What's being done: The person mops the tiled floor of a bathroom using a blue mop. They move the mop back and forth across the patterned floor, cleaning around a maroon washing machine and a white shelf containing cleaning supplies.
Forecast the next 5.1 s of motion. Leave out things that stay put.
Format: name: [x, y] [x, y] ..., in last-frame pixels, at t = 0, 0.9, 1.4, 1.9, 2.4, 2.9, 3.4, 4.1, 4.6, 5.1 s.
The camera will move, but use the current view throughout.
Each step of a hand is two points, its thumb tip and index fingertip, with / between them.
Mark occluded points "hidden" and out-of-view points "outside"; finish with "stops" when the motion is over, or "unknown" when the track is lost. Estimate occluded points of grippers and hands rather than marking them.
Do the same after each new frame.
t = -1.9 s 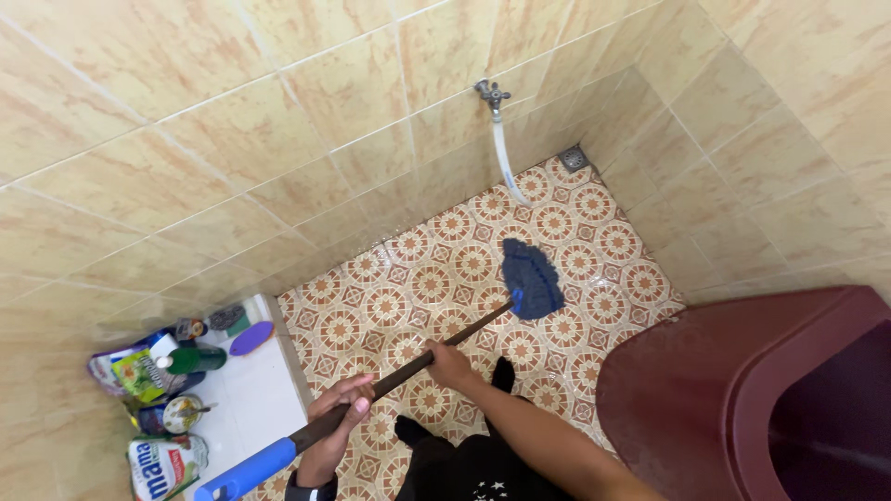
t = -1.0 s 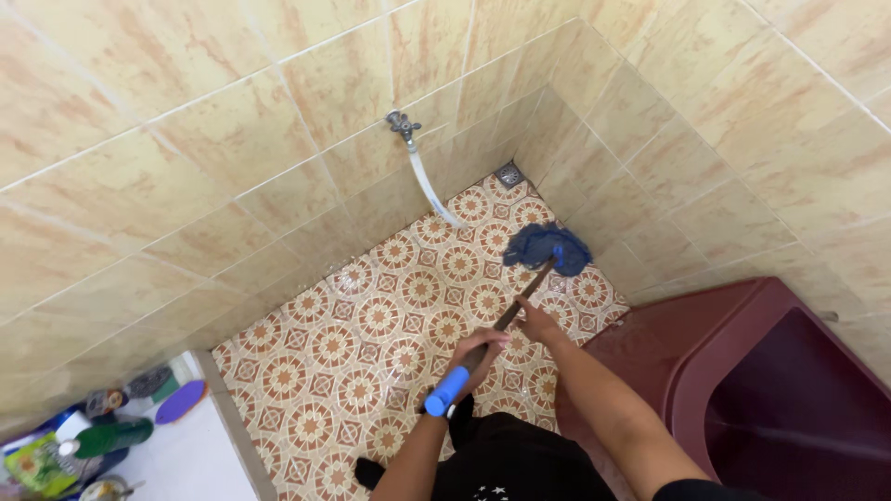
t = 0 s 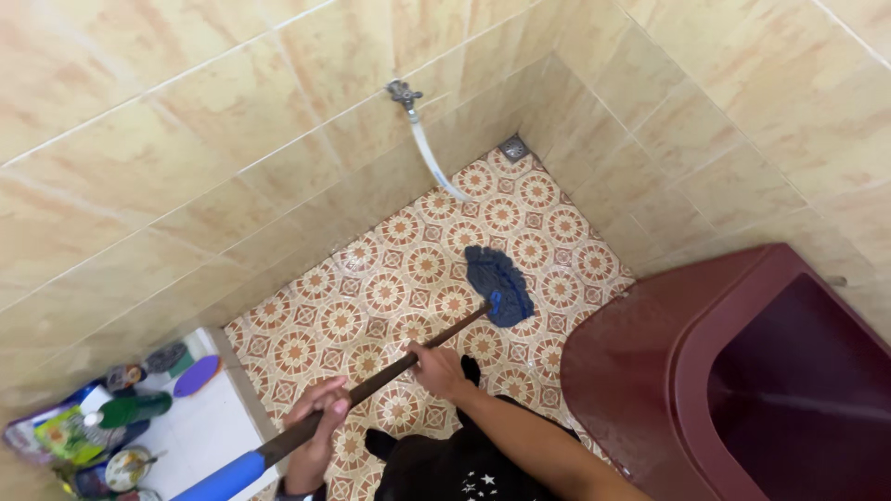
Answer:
blue mop with brown handle: [429, 345] [520, 328] [431, 409] [496, 376] [602, 325] [522, 407] [500, 451] [597, 355] [550, 393] [484, 447]
left hand: [342, 403]/[340, 378] [495, 387]/[502, 382] outside [475, 445]/[478, 436] [615, 384]/[623, 380] outside/[503, 490] outside [585, 425]/[593, 419] [531, 498]/[539, 493] outside
right hand: [414, 366]/[410, 353] [510, 329]/[509, 312] [422, 415]/[422, 395] [482, 382]/[482, 369] [586, 323]/[581, 300] [500, 405]/[505, 394] [479, 445]/[478, 431] [577, 368]/[583, 337] [536, 388]/[533, 374] [465, 437]/[467, 432]

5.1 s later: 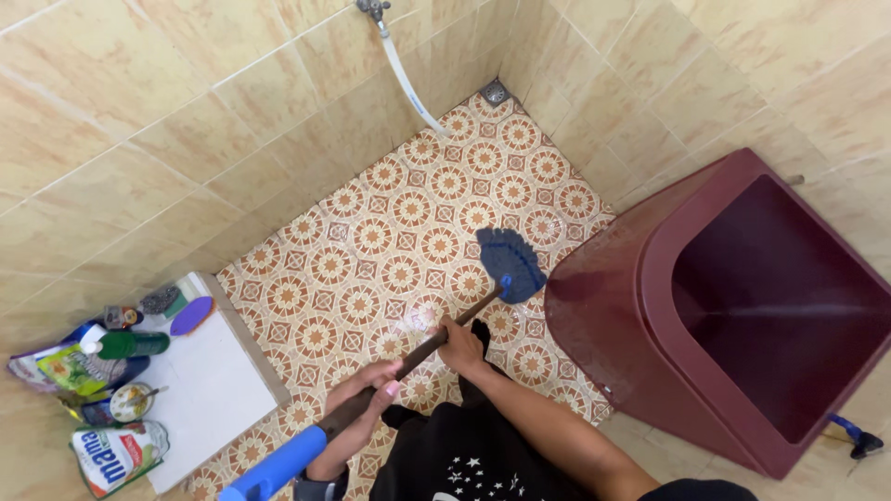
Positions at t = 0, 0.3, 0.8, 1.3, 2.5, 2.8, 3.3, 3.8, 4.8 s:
blue mop with brown handle: [451, 328] [481, 303] [551, 247] [536, 269] [508, 292] [543, 249] [498, 274] [413, 346] [523, 228]
left hand: [397, 389]/[401, 365] [449, 349]/[451, 342] [534, 278]/[538, 273] [514, 323]/[520, 315] [490, 357]/[496, 354] [541, 293]/[548, 288] [474, 341]/[480, 332] [377, 428]/[378, 417] [518, 277]/[523, 269]
right hand: [438, 334]/[441, 331] [465, 312]/[471, 307] [540, 257]/[543, 243] [525, 285]/[526, 256] [494, 308]/[494, 290] [534, 273]/[540, 238] [490, 287]/[488, 261] [407, 352]/[420, 350] [513, 248]/[525, 212]

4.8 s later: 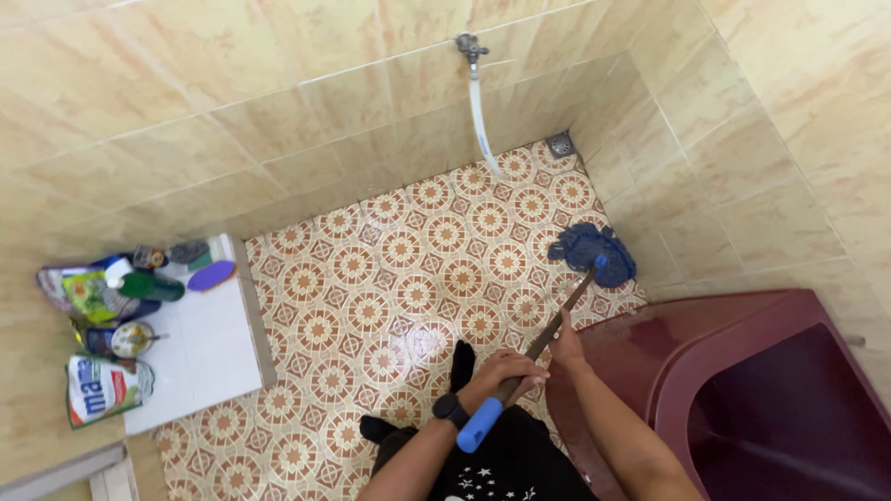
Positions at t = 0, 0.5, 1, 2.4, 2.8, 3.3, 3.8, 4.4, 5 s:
blue mop with brown handle: [558, 320] [445, 363] [421, 371] [410, 324] [405, 315] [513, 245] [484, 246] [380, 322] [465, 227]
left hand: [541, 382]/[548, 376] [410, 454]/[418, 447] [382, 458]/[384, 449] [362, 400]/[369, 392] [359, 388]/[360, 379] [500, 292]/[508, 287] [467, 300]/[474, 296] [329, 400]/[331, 391] [449, 276]/[452, 272]
right hand: [540, 327]/[563, 296] [436, 371]/[438, 349] [414, 379]/[413, 375] [401, 343]/[404, 336] [399, 337]/[400, 333] [499, 262]/[517, 236] [497, 279]/[520, 250] [380, 335]/[387, 335] [457, 246]/[471, 214]

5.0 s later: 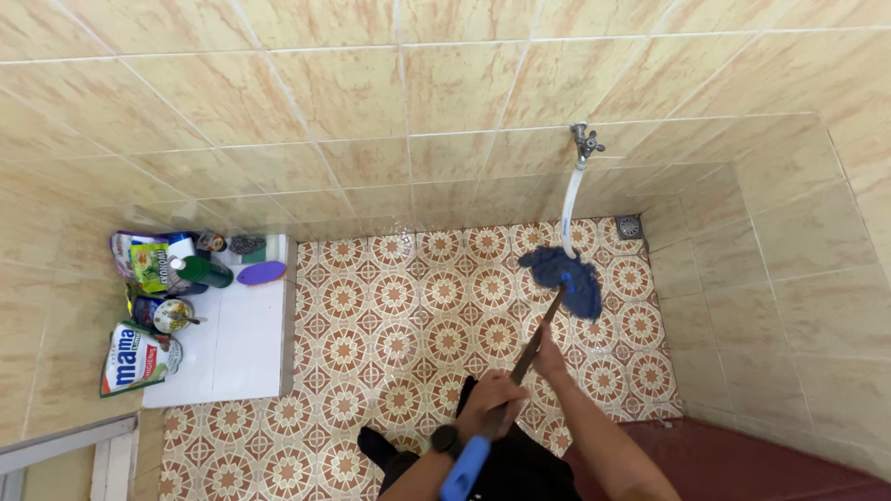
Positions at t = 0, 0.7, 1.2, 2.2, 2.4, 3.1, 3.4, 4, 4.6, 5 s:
blue mop with brown handle: [539, 334] [495, 378] [387, 431] [488, 356] [431, 378] [297, 413] [389, 376] [343, 385] [206, 449] [311, 387]
left hand: [523, 398]/[528, 395] [459, 477]/[467, 474] outside [456, 435]/[465, 429] [372, 469]/[380, 461] outside [349, 481]/[347, 475] outside outside outside
right hand: [518, 339]/[539, 310] [483, 397]/[500, 353] [385, 434]/[392, 428] [471, 357]/[484, 328] [420, 380]/[429, 358] [305, 423]/[310, 416] [387, 376]/[390, 374] [352, 383]/[364, 369] [230, 449]/[237, 441] [323, 385]/[328, 372]

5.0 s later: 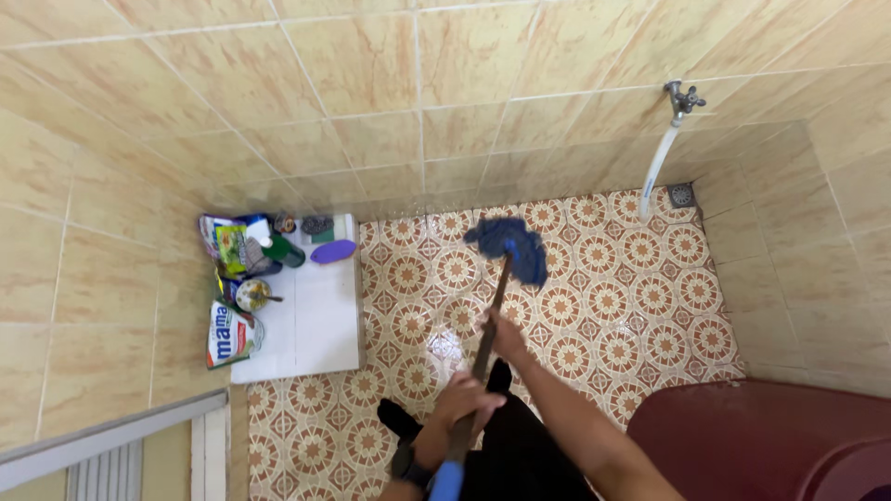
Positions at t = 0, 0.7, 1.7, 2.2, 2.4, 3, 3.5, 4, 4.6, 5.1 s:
blue mop with brown handle: [493, 317] [427, 346] [414, 318] [392, 312] [339, 327] [284, 363] [287, 337] [292, 366] [373, 316] [359, 345]
left hand: [494, 405]/[501, 406] [393, 458]/[398, 458] [393, 408]/[395, 401] [348, 411]/[354, 404] [286, 446]/[285, 438] [221, 483]/[218, 483] [220, 459]/[214, 450] [176, 481]/[169, 473] [336, 430]/[336, 432] [275, 416]/[275, 396]
right hand: [477, 324]/[480, 312] [417, 355]/[424, 338] [412, 333]/[411, 322] [386, 325]/[393, 311] [340, 349]/[343, 338] [291, 387]/[286, 381] [287, 358]/[295, 353] [287, 386]/[290, 377] [373, 326]/[379, 314] [359, 354]/[363, 349]

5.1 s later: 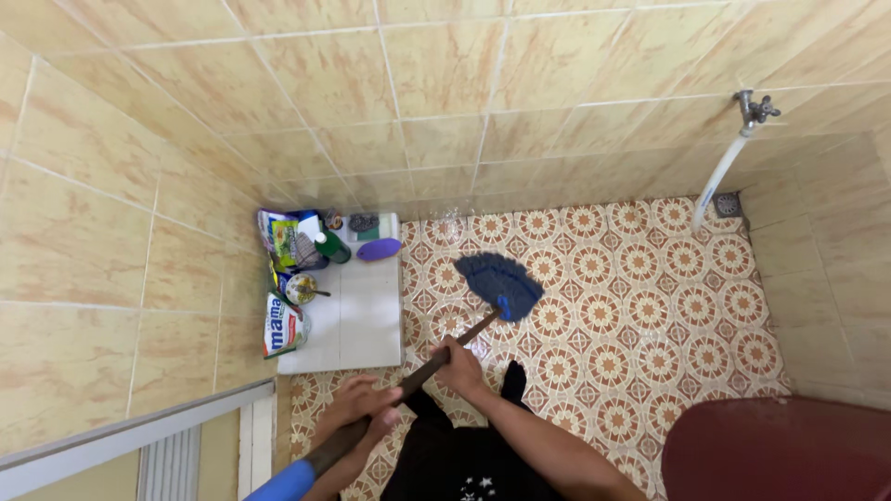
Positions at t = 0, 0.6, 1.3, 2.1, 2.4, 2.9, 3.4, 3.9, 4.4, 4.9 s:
blue mop with brown handle: [451, 349] [557, 319] [529, 363] [655, 313] [686, 334] [735, 320] [764, 306] [707, 332] [760, 311] [782, 301]
left hand: [399, 416]/[401, 396] [566, 430]/[580, 423] [506, 427]/[513, 410] [712, 406]/[720, 398] [721, 426]/[736, 411] [798, 410]/[826, 404] [828, 408]/[849, 401] [740, 389]/[747, 370] [808, 380]/[831, 378] [841, 381]/[854, 366]
right hand: [435, 357]/[438, 352] [532, 323]/[540, 316] [498, 368]/[503, 365] [616, 313]/[618, 307] [627, 336]/[634, 335] [667, 314]/[667, 316] [697, 305]/[700, 304] [641, 337]/[648, 332] [696, 311]/[701, 308] [722, 311]/[726, 300]

